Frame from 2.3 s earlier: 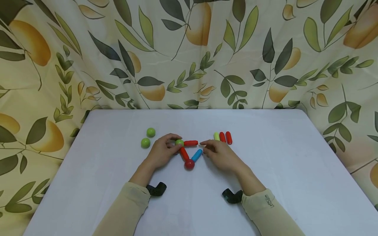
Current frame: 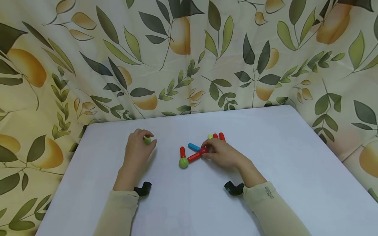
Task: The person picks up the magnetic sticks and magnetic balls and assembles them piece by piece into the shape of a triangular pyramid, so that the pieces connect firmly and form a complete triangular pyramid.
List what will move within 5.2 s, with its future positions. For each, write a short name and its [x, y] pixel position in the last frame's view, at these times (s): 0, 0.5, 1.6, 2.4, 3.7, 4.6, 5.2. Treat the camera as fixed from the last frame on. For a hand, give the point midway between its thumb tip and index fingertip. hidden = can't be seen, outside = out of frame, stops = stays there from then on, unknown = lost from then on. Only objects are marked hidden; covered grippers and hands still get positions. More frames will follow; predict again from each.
green magnetic ball: [184, 163] [187, 167] [188, 172] [187, 172] [191, 170] [195, 170] [195, 170]
green magnetic ball: [142, 150] [142, 150] [172, 148] [177, 149] [177, 151] stops
red magnetic stick: [182, 152] [184, 155] [182, 160] [182, 160] [184, 161] [187, 160] [187, 160]
left hand: [162, 139] [153, 150] [181, 147] [185, 148] stops
right hand: [208, 152] [210, 152] [207, 152] [205, 152] [205, 149] [218, 135] [230, 136]

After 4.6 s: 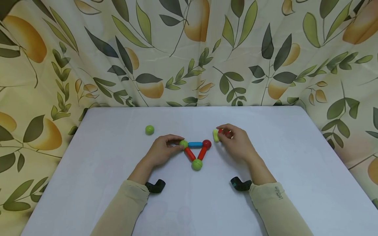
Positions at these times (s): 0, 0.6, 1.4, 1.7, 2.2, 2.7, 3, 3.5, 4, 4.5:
red magnetic stick: [229, 133] [229, 134] [226, 126] [221, 126] [212, 132] [202, 139] [198, 141] [193, 144] stops
right hand: [225, 132] [237, 134] [234, 128] [228, 127] [216, 133] [209, 137] [204, 142] [201, 146] stops

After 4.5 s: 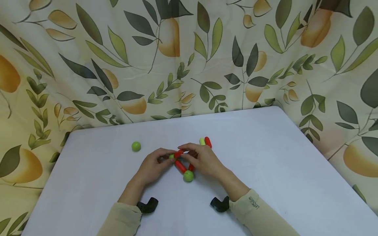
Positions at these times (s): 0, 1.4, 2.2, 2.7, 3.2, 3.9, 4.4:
red magnetic stick: [208, 142] [208, 142] [208, 140] [210, 140] [212, 140] [207, 135] [197, 140]
right hand: [188, 153] [213, 135] [214, 137] [218, 139] [220, 139] [212, 135] [203, 141]

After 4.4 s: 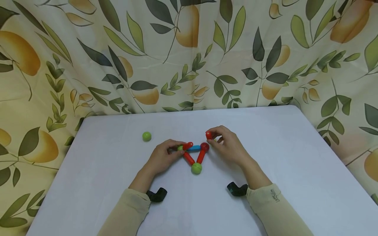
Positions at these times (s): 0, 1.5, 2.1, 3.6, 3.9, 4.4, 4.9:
red magnetic stick: [209, 136] [201, 145] stops
right hand: [214, 137] [206, 146] [211, 141] [223, 140] [222, 138] [216, 137] [212, 140]

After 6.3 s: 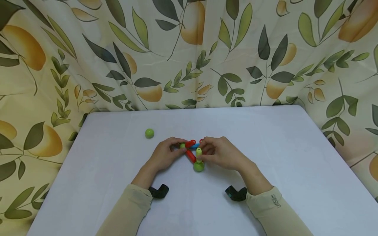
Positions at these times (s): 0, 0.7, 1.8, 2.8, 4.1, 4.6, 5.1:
right hand: [205, 156] [204, 154] [209, 146] stops

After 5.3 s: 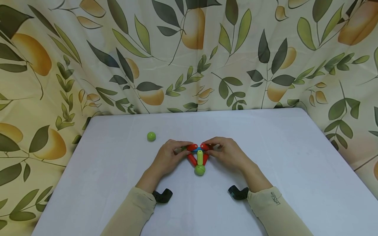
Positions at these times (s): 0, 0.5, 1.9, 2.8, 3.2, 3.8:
green magnetic ball: [151, 136] [151, 136] [155, 132] [188, 138] [196, 144] [197, 145]
left hand: [199, 149] [195, 145] [163, 130] [197, 136] [205, 143] [198, 143]

